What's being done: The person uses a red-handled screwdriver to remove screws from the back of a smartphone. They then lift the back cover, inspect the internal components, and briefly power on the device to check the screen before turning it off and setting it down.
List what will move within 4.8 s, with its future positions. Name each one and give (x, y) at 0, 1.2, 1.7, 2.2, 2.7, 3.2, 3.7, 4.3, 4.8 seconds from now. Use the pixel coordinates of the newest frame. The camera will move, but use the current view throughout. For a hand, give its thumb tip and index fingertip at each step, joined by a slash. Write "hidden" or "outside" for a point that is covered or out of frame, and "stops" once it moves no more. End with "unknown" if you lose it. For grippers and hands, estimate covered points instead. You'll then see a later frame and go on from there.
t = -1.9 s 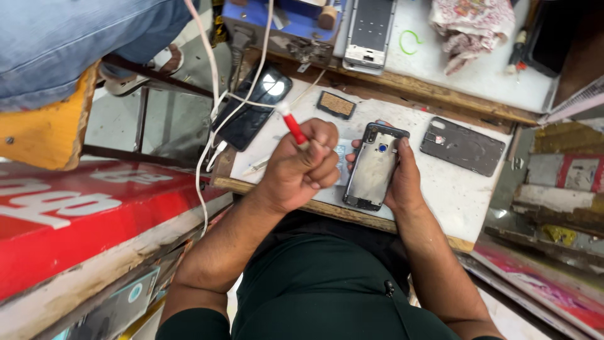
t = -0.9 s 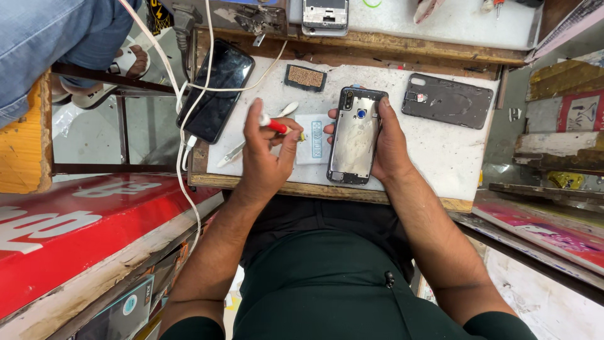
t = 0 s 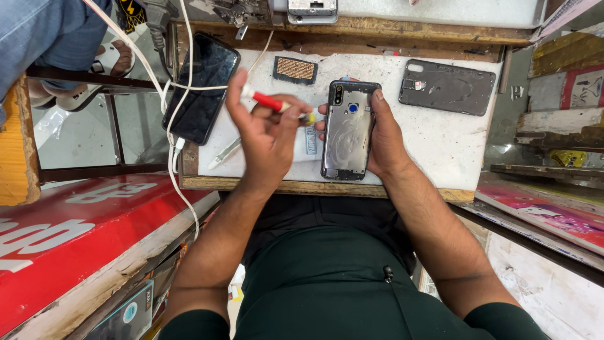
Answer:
red-handled screwdriver: (277, 105) (321, 103) hidden hidden hidden hidden (252, 84) stops
smartphone without back cover: (349, 130) (346, 132) (346, 132) (345, 131) (344, 130) (346, 130) (353, 117) (315, 128) (313, 115)
left hand: (293, 106)/(250, 72) (333, 105)/(307, 73) (356, 116)/(381, 97) (356, 110)/(379, 88) (352, 107)/(380, 90) (265, 92)/(266, 64) (366, 158)/(344, 107) (277, 116)/(333, 121) (281, 115)/(329, 111)
right hand: (382, 90)/(337, 88) (376, 93)/(337, 94) (376, 91)/(336, 94) (376, 89)/(336, 91) (376, 89)/(336, 93) (384, 87)/(339, 80) (421, 94)/(362, 63) (350, 132)/(338, 97) (338, 145)/(344, 89)

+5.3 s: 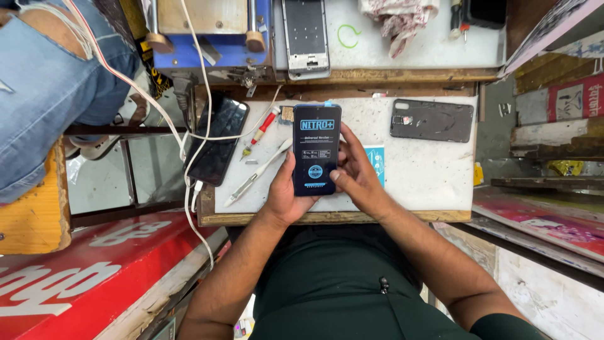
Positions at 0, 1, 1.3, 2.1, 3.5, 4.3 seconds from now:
right hand: (334, 175)/(343, 124) (326, 161)/(342, 118) (325, 164)/(341, 118) (329, 173)/(340, 120) stops

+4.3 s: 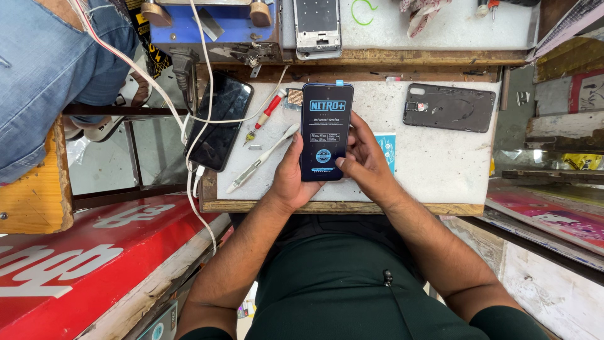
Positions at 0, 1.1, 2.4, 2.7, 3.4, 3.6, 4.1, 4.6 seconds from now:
right hand: (341, 162)/(345, 110) (334, 153)/(347, 108) (338, 167)/(351, 103) (337, 165)/(351, 104) (338, 163)/(354, 107) (337, 164)/(353, 108) (342, 177)/(353, 107) (331, 154)/(348, 108)

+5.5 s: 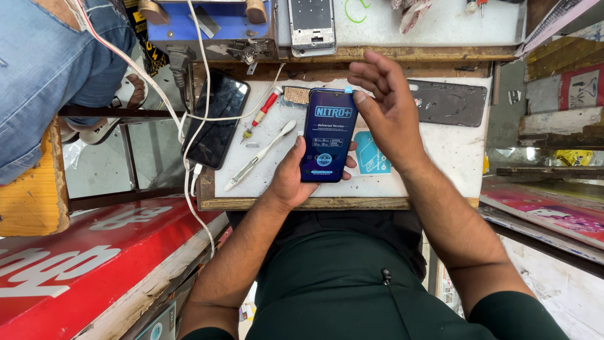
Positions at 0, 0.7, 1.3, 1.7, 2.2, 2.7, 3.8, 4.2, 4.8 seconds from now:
smartphone without back cover: (328, 135) (331, 140) (324, 132) (321, 130) (318, 129) (315, 129) (324, 131) stops
left hand: (297, 135)/(343, 132) (299, 140)/(347, 137) (291, 133)/(337, 126) (288, 134)/(335, 123) (283, 134)/(334, 126) (282, 135)/(330, 124) (289, 134)/(334, 122) (288, 134)/(338, 126) (285, 133)/(338, 126)
right hand: (357, 98)/(368, 52) (359, 98)/(358, 70) (332, 166)/(359, 106) (319, 163)/(349, 106) (329, 166)/(347, 107) (331, 164)/(343, 106) (330, 154)/(352, 100) (334, 159)/(359, 99) (341, 164)/(363, 105)

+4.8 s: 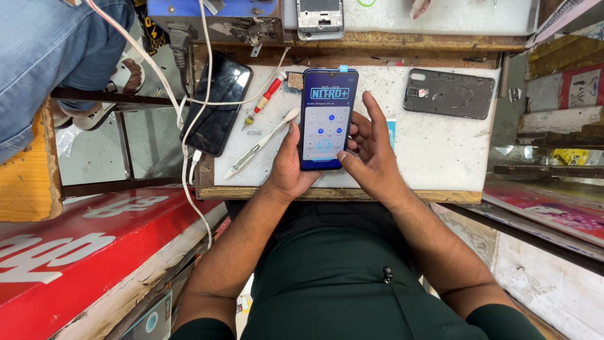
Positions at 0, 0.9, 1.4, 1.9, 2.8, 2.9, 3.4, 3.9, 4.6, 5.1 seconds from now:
smartphone without back cover: (327, 120) (334, 124) (333, 122) (332, 122) (335, 127) (333, 124) (334, 123) (330, 122) (350, 132) (309, 104)
left hand: (288, 121)/(341, 115) (295, 127)/(345, 122) (293, 123)/(342, 117) (291, 124)/(343, 117) (294, 128)/(339, 120) (294, 129)/(340, 120) (296, 125)/(346, 124) (293, 125)/(341, 119) (331, 144)/(357, 124) (290, 137)/(297, 102)
right hand: (344, 155)/(368, 95) (370, 96)/(383, 52) (355, 158)/(347, 144) (367, 132)/(379, 96) (346, 137)/(348, 112) (341, 170)/(339, 153) (349, 156)/(350, 134) (321, 172)/(355, 118) (388, 157)/(410, 119) (375, 166)/(386, 132)

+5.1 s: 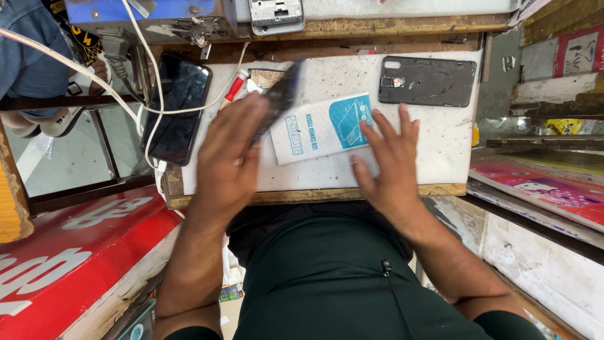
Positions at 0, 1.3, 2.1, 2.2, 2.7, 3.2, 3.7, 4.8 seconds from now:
smartphone without back cover: (274, 102) (322, 136) (322, 135) (320, 135) (319, 135) (320, 135) (323, 140) (342, 100)
left hand: (258, 139)/(259, 103) (316, 169)/(323, 126) (287, 168)/(269, 133) (287, 169)/(271, 134) (292, 163)/(284, 139) (286, 172)/(277, 150) (282, 154)/(277, 137) (289, 119)/(295, 100)
right hand: (355, 158)/(364, 123) (378, 144)/(379, 124) (334, 166)/(330, 136) (331, 163)/(326, 137) (327, 161)/(326, 139) (320, 160)/(314, 139) (321, 169)/(317, 144) (386, 109)/(373, 53)

